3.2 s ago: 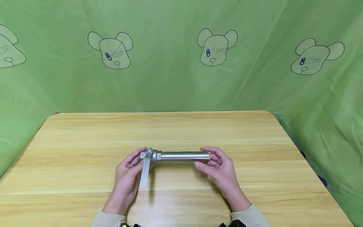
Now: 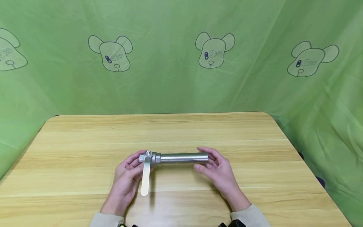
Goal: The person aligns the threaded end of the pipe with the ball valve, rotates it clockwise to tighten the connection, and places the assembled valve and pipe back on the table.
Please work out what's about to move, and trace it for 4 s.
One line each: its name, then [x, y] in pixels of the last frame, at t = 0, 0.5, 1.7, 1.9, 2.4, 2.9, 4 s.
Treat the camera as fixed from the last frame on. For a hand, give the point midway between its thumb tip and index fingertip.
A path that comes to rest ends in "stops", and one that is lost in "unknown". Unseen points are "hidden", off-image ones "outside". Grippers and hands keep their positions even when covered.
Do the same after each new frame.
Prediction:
metal ball valve with lever handle: [149, 158] [148, 159] [151, 161] [151, 161] [149, 160] [152, 160] [156, 157]
left hand: [156, 157] [156, 157] [159, 159] [160, 159] [158, 158] [161, 161] [164, 157]

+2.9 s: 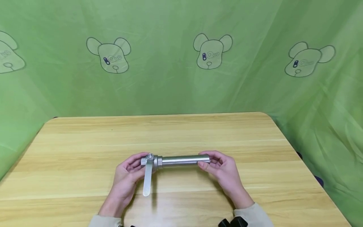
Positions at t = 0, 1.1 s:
right hand: [208, 159] [207, 151]

